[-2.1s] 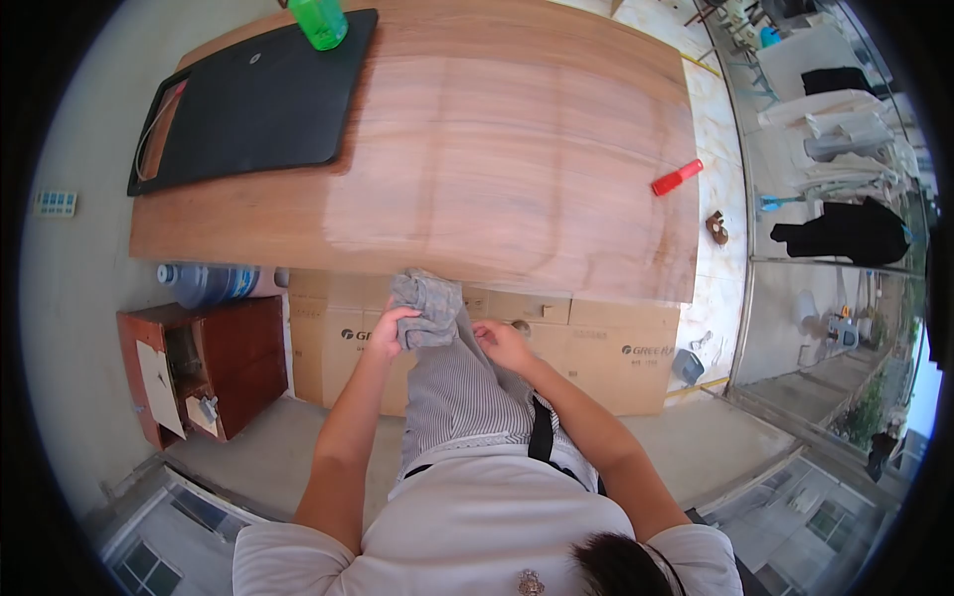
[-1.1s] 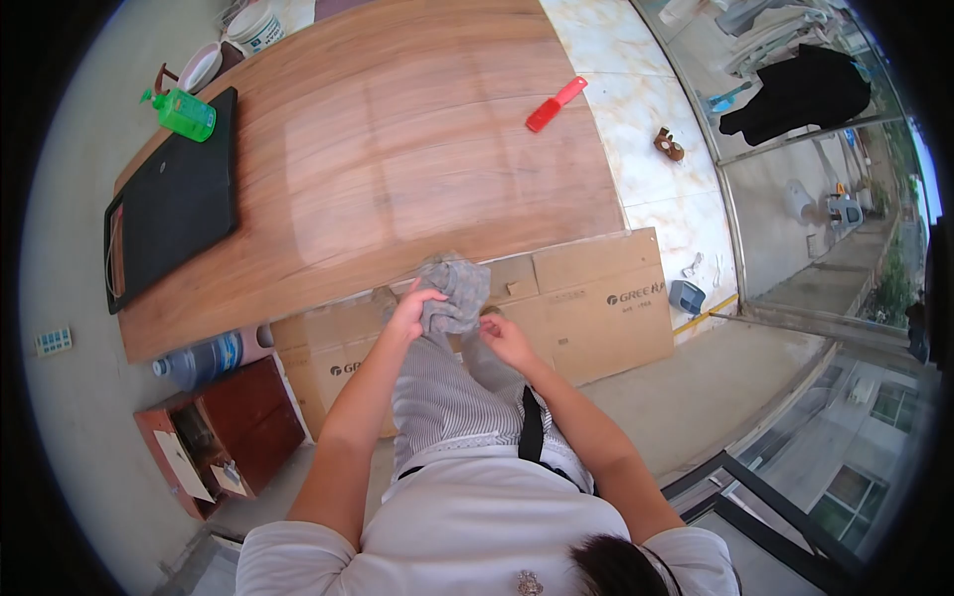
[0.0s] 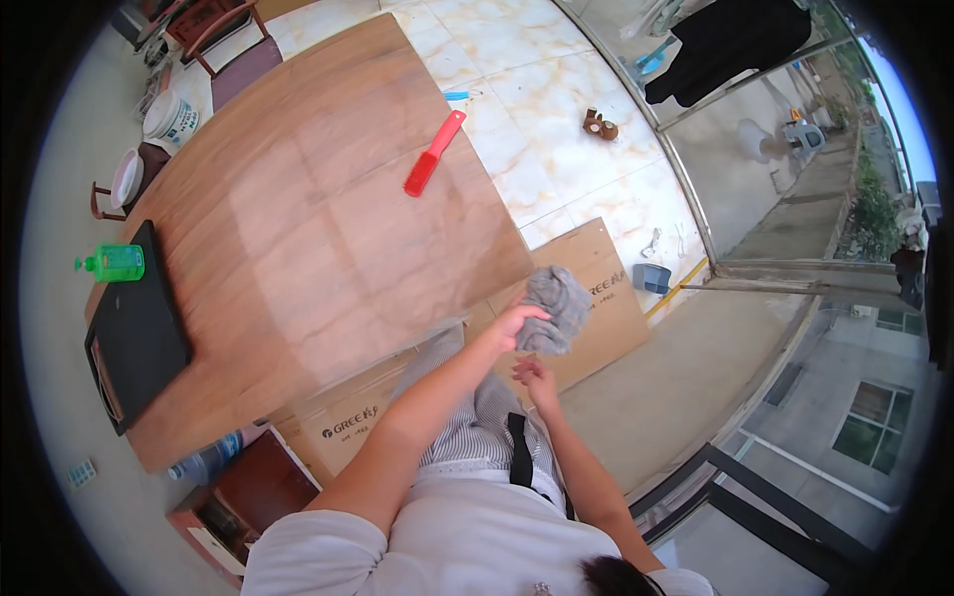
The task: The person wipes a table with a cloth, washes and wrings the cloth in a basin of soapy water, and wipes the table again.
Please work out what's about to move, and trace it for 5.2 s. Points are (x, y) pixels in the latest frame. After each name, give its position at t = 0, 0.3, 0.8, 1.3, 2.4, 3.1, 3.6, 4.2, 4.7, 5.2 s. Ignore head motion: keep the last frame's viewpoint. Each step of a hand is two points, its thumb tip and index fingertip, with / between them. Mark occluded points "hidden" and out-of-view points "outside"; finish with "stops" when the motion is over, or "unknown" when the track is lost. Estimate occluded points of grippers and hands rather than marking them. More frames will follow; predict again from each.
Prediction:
gray cloth: (553, 310) (553, 305) (450, 273) (486, 244) (255, 348) (265, 334) (227, 244) (200, 145) (197, 139) (202, 164)
left hand: (548, 319)/(551, 291) (539, 309)/(547, 279) (418, 317)/(401, 270) (475, 303)/(463, 251) (276, 414)/(243, 386) (294, 381)/(248, 339) (242, 286)/(208, 237) (207, 175)/(188, 136) (204, 166)/(184, 131) (210, 202)/(187, 162)
right hand: (521, 368)/(517, 358) (594, 304)/(560, 284) (466, 290)/(498, 237) (476, 287)/(464, 235) (269, 393)/(241, 366) (285, 378)/(264, 347) (237, 281)/(222, 249) (204, 172)/(194, 145) (198, 167)/(193, 140) (205, 199)/(198, 169)

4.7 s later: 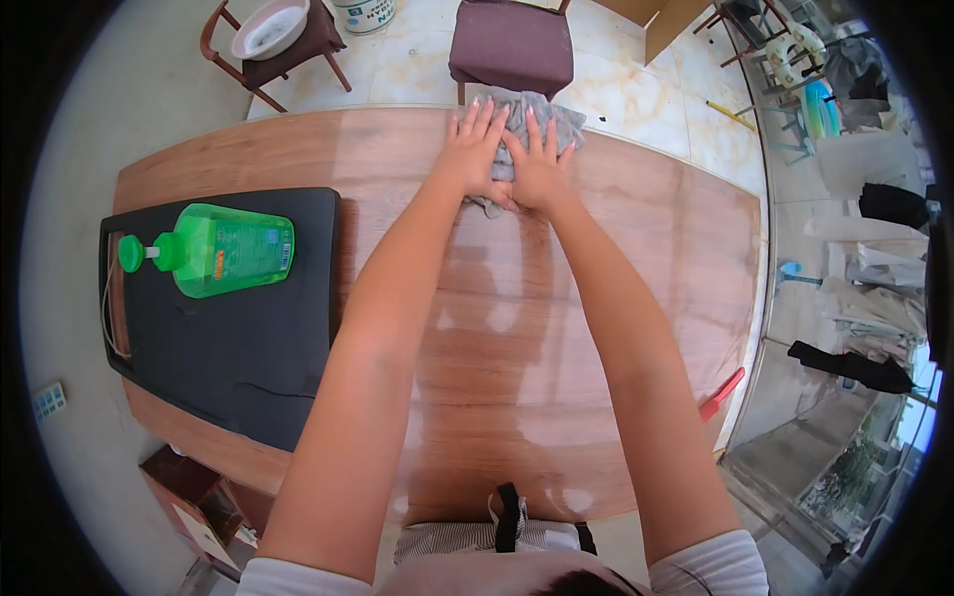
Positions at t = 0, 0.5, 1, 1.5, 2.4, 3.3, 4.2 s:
gray cloth: (517, 146) (520, 214) (507, 421) (480, 483) (438, 348) (443, 139) (509, 461)
left hand: (507, 207)/(502, 108) (502, 288)/(497, 184) (490, 478)/(487, 421) (476, 523)/(454, 490) (441, 406)/(402, 351) (440, 197)/(410, 126) (485, 506)/(481, 465)
right hand: (488, 189)/(500, 131) (486, 267)/(497, 204) (486, 470)/(489, 424) (479, 516)/(456, 495) (457, 407)/(417, 356) (453, 196)/(420, 138) (489, 505)/(484, 467)

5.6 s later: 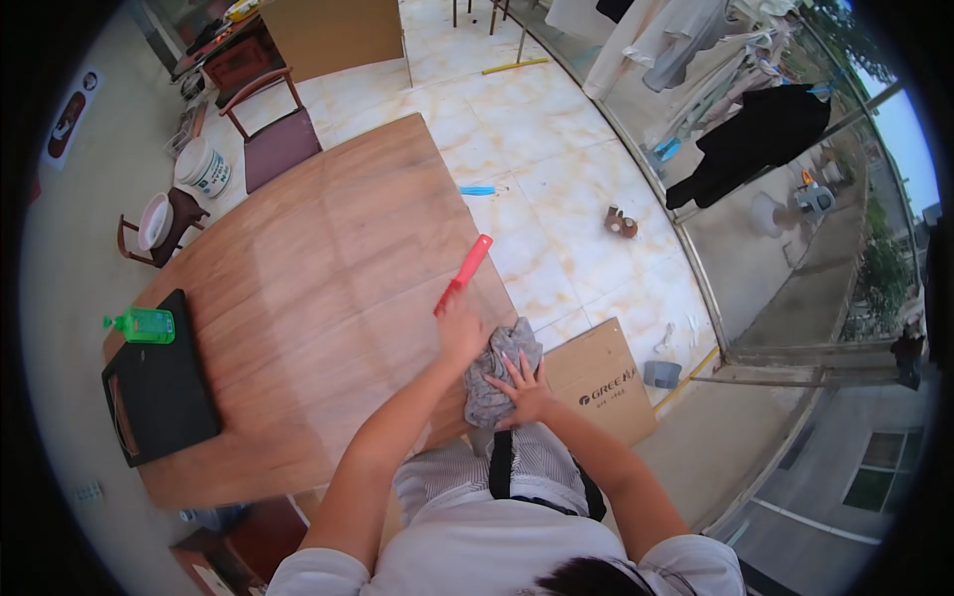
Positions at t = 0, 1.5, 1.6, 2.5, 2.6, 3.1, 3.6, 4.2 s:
gray cloth: (502, 372) (408, 353) (418, 370) (327, 209) (319, 189) (308, 170) (343, 250) (400, 376)
red brush: (464, 274) (295, 391) stops
left hand: (485, 331)/(474, 302) (429, 398)/(406, 359) (437, 415)/(414, 375) (329, 242)/(321, 202) (321, 222)/(312, 182) (318, 201)/(306, 162) (356, 298)/(339, 256) (413, 442)/(398, 397)
right hand: (500, 425)/(489, 379) (424, 393)/(404, 367) (429, 409)/(410, 380) (321, 243)/(316, 206) (312, 223)/(307, 186) (304, 198)/(305, 166) (345, 297)/(338, 260) (419, 428)/(394, 394)

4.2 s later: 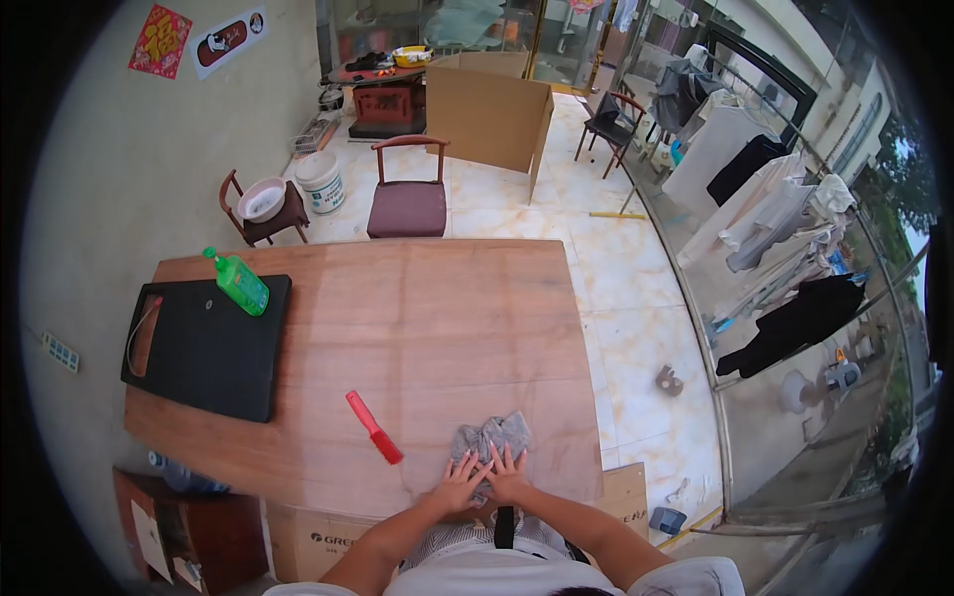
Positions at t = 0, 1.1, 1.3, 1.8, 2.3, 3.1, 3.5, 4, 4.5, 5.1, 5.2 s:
gray cloth: (490, 448) (491, 451) (502, 454) (535, 457) (559, 452) (559, 462) (557, 462) (562, 446) (575, 423) (578, 370) (578, 371)
left hand: (481, 506)/(487, 464) (464, 486)/(464, 447) (486, 490)/(482, 453) (520, 490)/(511, 453) (667, 451)/(668, 443) unknown
right hand: (485, 497)/(476, 462) (477, 487)/(472, 451) (499, 490)/(491, 457) (535, 486)/(524, 460) (563, 493)/(552, 460) (568, 493)/(556, 459) (569, 491)/(554, 459) (543, 494)/(553, 456) (563, 462)/(567, 425) (579, 405)/(571, 374) (583, 400)/(571, 375)

